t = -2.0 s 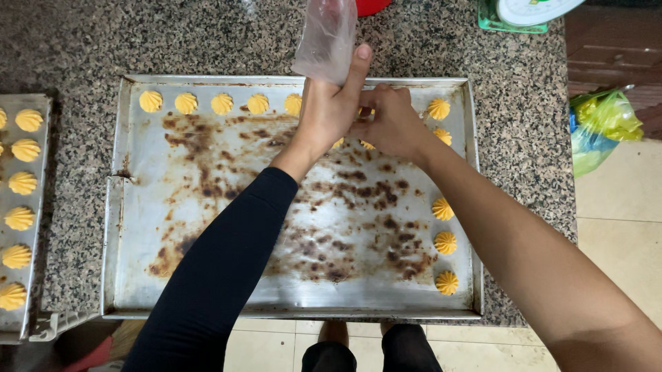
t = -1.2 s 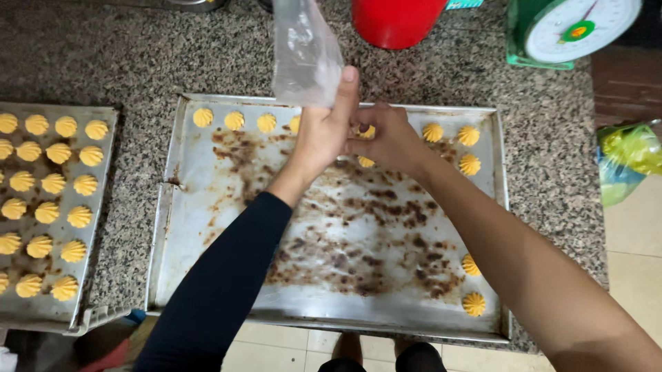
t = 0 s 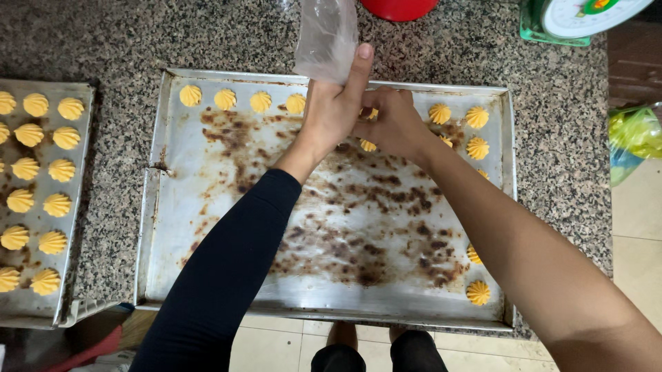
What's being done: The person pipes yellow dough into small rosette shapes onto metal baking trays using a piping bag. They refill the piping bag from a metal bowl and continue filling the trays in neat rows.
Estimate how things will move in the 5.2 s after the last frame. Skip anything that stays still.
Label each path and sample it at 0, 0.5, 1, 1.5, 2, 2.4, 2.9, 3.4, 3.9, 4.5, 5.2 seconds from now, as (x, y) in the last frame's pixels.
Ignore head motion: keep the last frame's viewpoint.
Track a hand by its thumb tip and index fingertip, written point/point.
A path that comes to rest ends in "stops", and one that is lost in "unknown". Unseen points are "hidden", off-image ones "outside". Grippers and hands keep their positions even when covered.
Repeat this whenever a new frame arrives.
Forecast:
clear plastic piping bag: (327, 58) (331, 62) outside outside outside outside hidden (425, 311) (302, 129) (295, 81) (312, 108)
left hand: (366, 52)/(368, 67) (370, 59)/(373, 80) outside (552, 361)/outside outside outside outside outside (337, 143)/(325, 176) (372, 100)/(359, 141) (369, 116)/(360, 147)
right hand: (350, 129)/(348, 110) (351, 134)/(352, 115) (376, 115)/(375, 87) outside/(649, 245) unknown

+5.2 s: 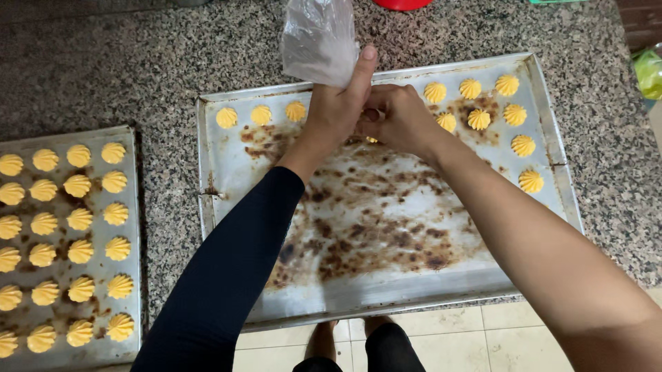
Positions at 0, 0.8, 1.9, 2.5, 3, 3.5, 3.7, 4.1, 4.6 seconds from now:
clear plastic piping bag: (323, 60) (331, 63) (303, 59) (275, 65) (291, 71) (293, 71) (294, 73) (293, 73) (260, 68)
left hand: (368, 53)/(366, 84) (373, 58)/(372, 74) (359, 41)/(359, 81) (322, 49)/(323, 94) (330, 61)/(333, 95) (334, 59)/(335, 95) (337, 62)/(340, 94) (334, 62)/(335, 98) (312, 43)/(315, 66)
right hand: (360, 127)/(361, 113) (357, 129)/(364, 119) (345, 123)/(348, 114) (328, 130)/(328, 117) (330, 132)/(340, 128) (334, 134)/(341, 128) (334, 133)/(340, 127) (334, 132)/(340, 125) (315, 130)/(319, 117)

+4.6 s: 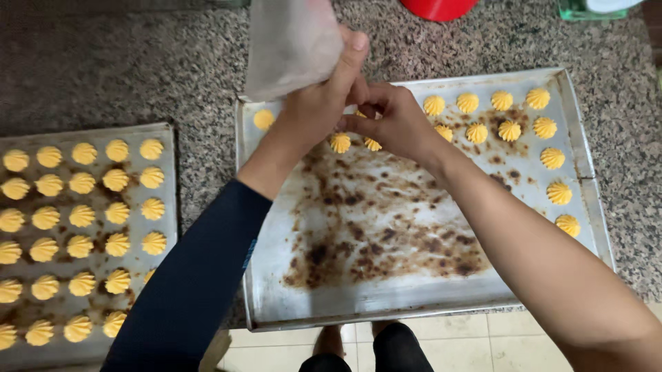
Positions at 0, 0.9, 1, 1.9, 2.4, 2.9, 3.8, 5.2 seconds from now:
clear plastic piping bag: (296, 60) (287, 64) (286, 63) (289, 64) (289, 61) (222, 61) (242, 57) (245, 62)
left hand: (360, 37)/(356, 60) (329, 59)/(332, 91) (329, 58)/(328, 92) (328, 59)/(337, 81) (330, 56)/(338, 81) (272, 30)/(293, 66) (276, 52)/(291, 94) (278, 54)/(286, 97)
right hand: (342, 126)/(347, 113) (331, 129)/(338, 124) (330, 129)/(339, 124) (333, 126)/(333, 122) (334, 123)/(334, 118) (300, 124)/(309, 111) (305, 132)/(311, 125) (308, 131)/(312, 125)

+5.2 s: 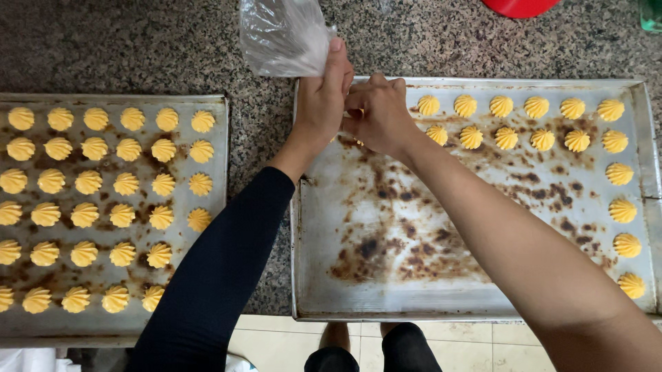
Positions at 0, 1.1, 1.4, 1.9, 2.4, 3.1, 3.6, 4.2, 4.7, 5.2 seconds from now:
clear plastic piping bag: (292, 50) (324, 89) outside outside outside outside outside outside outside outside
left hand: (334, 43)/(333, 89) (390, 204)/(399, 158) outside outside outside outside outside outside outside outside
right hand: (344, 126)/(349, 120) (629, 231)/(587, 194) outside unknown

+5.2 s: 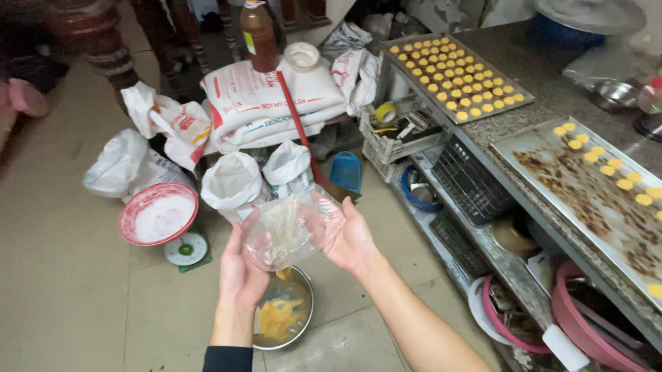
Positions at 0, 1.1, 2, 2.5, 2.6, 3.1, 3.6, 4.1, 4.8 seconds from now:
clear plastic piping bag: (290, 229) (298, 263) (318, 269) (320, 269) (321, 269) (321, 268) (310, 251) (315, 255) (319, 252)
large metal mixing bowl: (273, 308) (273, 308) (273, 308) (273, 308) (273, 308) (273, 308) (273, 308) (300, 291) (289, 290)
left hand: (234, 228)/(258, 215) (270, 267)/(280, 259) (298, 272)/(304, 267) (299, 270)/(302, 271) (301, 271)/(303, 273) (304, 278)/(305, 276) (307, 271)/(315, 271) (271, 296)/(257, 292) (251, 279)/(252, 273)
right hand: (349, 195)/(311, 191) (325, 247)/(310, 242) (304, 266)/(299, 263) (310, 277)/(304, 262) (309, 269)/(303, 262) (313, 271)/(307, 267) (290, 251)/(292, 242) (298, 252)/(297, 246) (303, 254)/(307, 240)

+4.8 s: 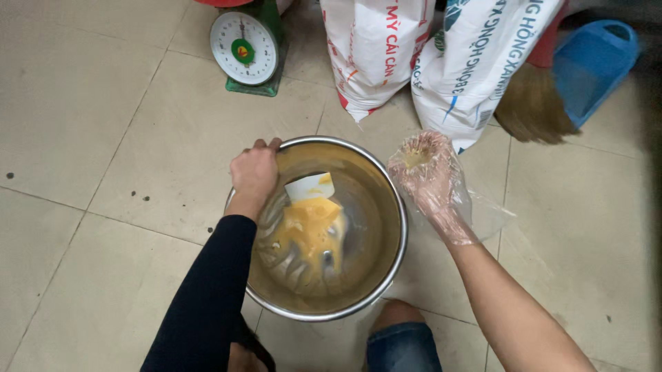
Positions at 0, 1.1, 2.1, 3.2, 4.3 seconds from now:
clear plastic piping bag: (429, 181) (416, 184) (412, 184) (354, 242) (460, 287)
white plastic dough scraper: (309, 188) (321, 197) (346, 230) (316, 236) (359, 340)
left hand: (269, 155)/(277, 146) (324, 199)/(328, 193) (336, 230)/(341, 225) (272, 243)/(296, 200) (306, 323)/(338, 315)
right hand: (391, 164)/(417, 138) (379, 167)/(406, 146) (377, 166)/(402, 148) (301, 227)/(328, 189) (443, 343)/(373, 235)

